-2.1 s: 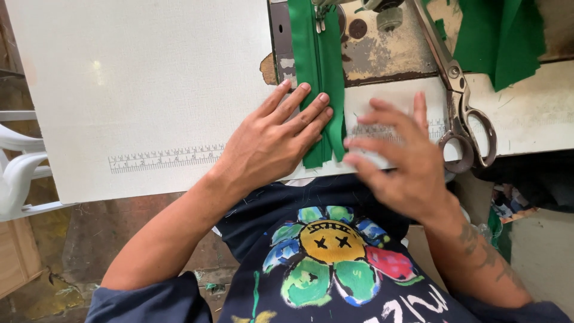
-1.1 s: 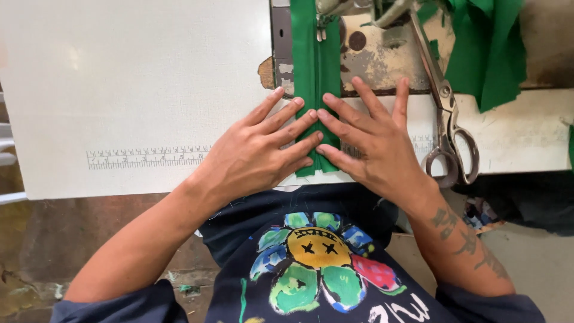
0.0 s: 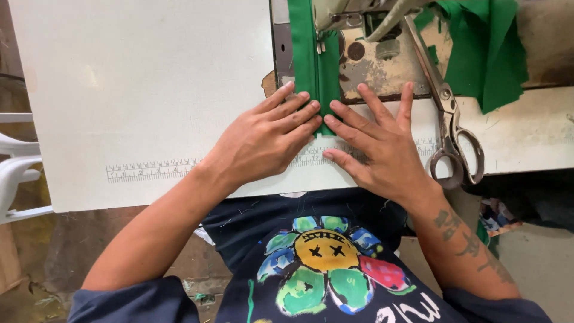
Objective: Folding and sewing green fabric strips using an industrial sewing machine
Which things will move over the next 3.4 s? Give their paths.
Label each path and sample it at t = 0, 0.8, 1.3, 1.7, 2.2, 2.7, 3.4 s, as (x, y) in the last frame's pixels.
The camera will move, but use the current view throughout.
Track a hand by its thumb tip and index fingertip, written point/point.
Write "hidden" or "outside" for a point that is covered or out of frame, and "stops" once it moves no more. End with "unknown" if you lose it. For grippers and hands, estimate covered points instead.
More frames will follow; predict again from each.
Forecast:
green fabric strip with zipper: (315, 65) (316, 69) (316, 70) (316, 70) (316, 70) (315, 68) (310, 43)
left hand: (312, 140)/(323, 119) (317, 149)/(323, 118) (321, 153)/(326, 124) (321, 161)/(327, 128) (317, 162)/(332, 134) (311, 152)/(318, 130) (306, 118)/(317, 92)
right hand: (326, 153)/(325, 117) (331, 151)/(338, 142) (330, 153)/(334, 142) (330, 155)/(334, 141) (329, 121)/(321, 102) (322, 157)/(318, 124) (322, 122)/(319, 89)

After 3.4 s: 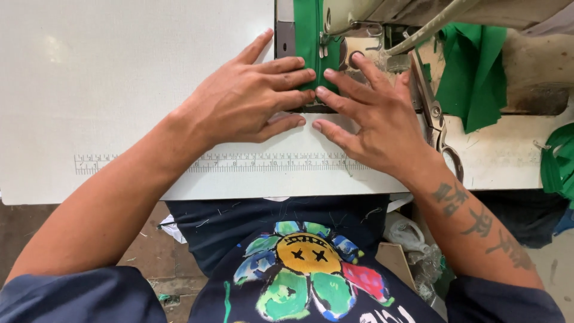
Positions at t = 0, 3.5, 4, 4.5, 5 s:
green fabric strip with zipper: (314, 47) (139, 93) (180, 168) (202, 171) (203, 171)
large metal scissors: (435, 115) (435, 115) (407, 188) (325, 196) (326, 189)
left hand: (304, 122)/(315, 97) (223, 105)/(145, 56) (287, 180)/(239, 121) (299, 195)/(257, 134) (298, 195)/(258, 136)
right hand: (317, 128)/(317, 94) (432, 174)/(457, 144) (426, 248)/(426, 190) (349, 275)/(350, 207) (354, 267)/(354, 205)

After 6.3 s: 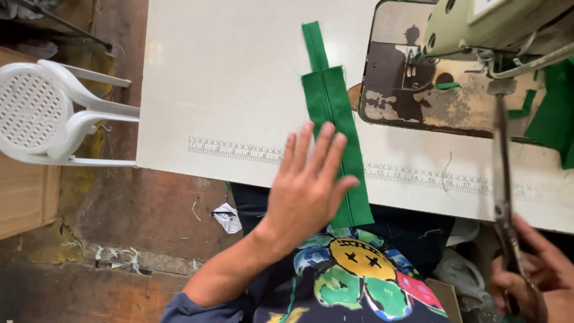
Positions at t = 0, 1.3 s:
green fabric strip with zipper: (333, 130) (298, 159)
large metal scissors: (504, 211) (525, 135)
left hand: (356, 175)/(342, 133) (282, 180)/(318, 168)
right hand: (498, 272)/(515, 208) (501, 196)/(522, 150)

